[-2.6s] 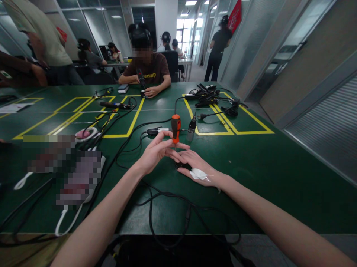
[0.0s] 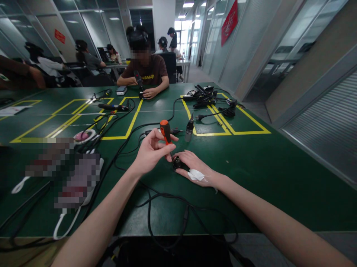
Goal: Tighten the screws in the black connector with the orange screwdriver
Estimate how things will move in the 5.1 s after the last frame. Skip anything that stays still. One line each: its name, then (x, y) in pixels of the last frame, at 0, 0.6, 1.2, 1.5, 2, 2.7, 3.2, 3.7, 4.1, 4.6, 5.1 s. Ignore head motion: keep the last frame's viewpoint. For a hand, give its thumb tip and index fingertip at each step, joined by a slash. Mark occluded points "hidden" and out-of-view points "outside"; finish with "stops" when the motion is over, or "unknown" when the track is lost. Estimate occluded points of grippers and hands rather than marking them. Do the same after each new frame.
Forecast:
orange and black screwdriver: (167, 136) (173, 137) (174, 136) (176, 134) (174, 135) (174, 139) (176, 137) (173, 137) (176, 138) (172, 137) (171, 138)
left hand: (178, 147)/(163, 142) (178, 146)/(173, 117) (184, 132)/(173, 135) (181, 127)/(186, 132) (178, 134)/(197, 130) (184, 130)/(188, 128) (185, 139)/(192, 138) (182, 132)/(186, 132) (182, 143)/(188, 140) (176, 139)/(180, 137) (182, 138)/(177, 135)

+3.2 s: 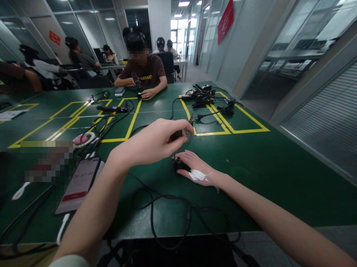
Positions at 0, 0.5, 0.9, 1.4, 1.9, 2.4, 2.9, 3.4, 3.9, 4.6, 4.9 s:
left hand: (185, 140)/(192, 139) (182, 133)/(186, 133) (182, 145)/(188, 141) (176, 140)/(180, 138) (182, 139)/(177, 136) (178, 137)/(184, 137) (182, 141)/(193, 134) (178, 139)/(188, 137) (184, 137)/(176, 137) (184, 135)/(173, 137) (186, 134)/(188, 133)

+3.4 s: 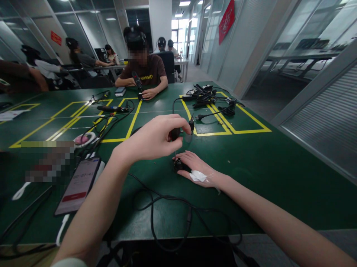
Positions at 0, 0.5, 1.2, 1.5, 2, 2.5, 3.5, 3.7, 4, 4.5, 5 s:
left hand: (179, 139)/(189, 137) (185, 137)/(177, 137) (185, 135)/(173, 138) (186, 134)/(188, 133) (186, 145)/(186, 142) (188, 139)/(187, 142) (180, 141)/(197, 129) (183, 138)/(190, 131) (178, 139)/(181, 137) (186, 138)/(176, 137) (181, 142)/(187, 131)

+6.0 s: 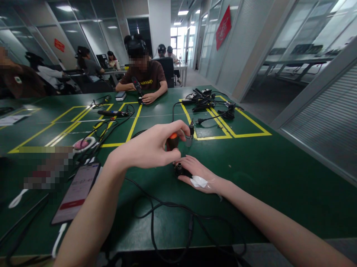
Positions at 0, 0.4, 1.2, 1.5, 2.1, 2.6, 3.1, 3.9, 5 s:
left hand: (178, 152)/(190, 141) (185, 141)/(167, 143) (175, 158)/(186, 152) (181, 151)/(181, 144) (181, 149)/(180, 143) (179, 149)/(172, 143) (180, 149)/(174, 143) (179, 150)/(185, 140) (180, 156)/(180, 147)

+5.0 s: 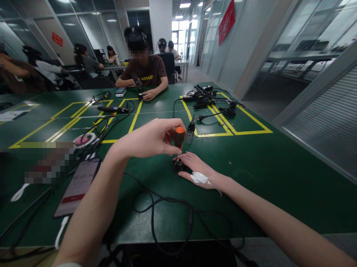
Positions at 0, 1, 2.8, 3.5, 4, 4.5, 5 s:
left hand: (181, 151)/(181, 143) (175, 155)/(181, 150) (177, 158)/(176, 155) (178, 146)/(192, 121) (182, 138)/(178, 139) (190, 141)/(193, 135) (189, 136)/(199, 136)

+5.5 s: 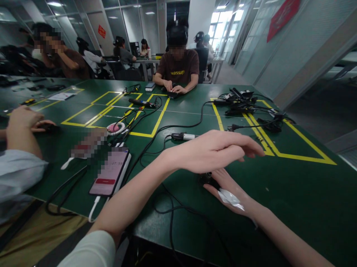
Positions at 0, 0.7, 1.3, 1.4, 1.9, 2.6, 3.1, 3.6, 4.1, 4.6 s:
orange and black screwdriver: (222, 149) (223, 152) (197, 152) (194, 154) (193, 150) (203, 161) (205, 159) (204, 156) (207, 159) (208, 161)
left hand: (240, 151)/(268, 161) (232, 146)/(234, 152) (189, 150)/(198, 147) (190, 154)/(192, 146) (182, 145)/(198, 147) (208, 168)/(202, 155) (210, 167)/(204, 155) (208, 160)/(206, 152) (209, 164)/(212, 156) (204, 160)/(217, 167)
right hand: (203, 183)/(199, 175) (200, 183)/(197, 176) (197, 188)/(194, 178) (197, 188)/(194, 179) (194, 190)/(191, 181) stops

